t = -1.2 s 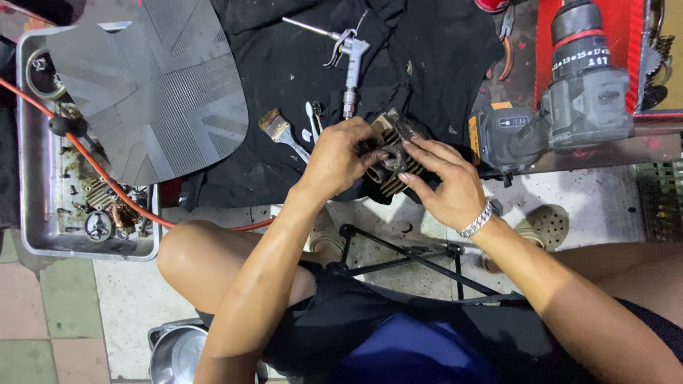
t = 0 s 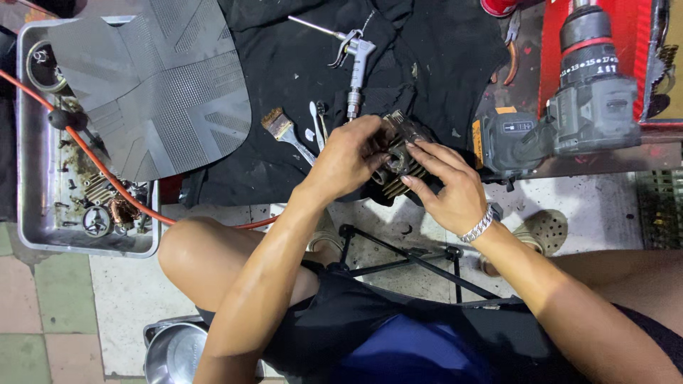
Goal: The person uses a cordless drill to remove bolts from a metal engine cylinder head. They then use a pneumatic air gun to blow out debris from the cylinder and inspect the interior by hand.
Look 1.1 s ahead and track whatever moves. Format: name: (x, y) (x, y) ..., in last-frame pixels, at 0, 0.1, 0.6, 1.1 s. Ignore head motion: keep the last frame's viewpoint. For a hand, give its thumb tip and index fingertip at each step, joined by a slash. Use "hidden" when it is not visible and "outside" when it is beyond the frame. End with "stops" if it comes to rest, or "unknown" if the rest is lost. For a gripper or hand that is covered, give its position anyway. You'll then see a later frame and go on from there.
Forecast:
left hand: (384, 159)/(385, 133) (385, 158)/(385, 137) (383, 162)/(382, 148) (312, 174)/(295, 167)

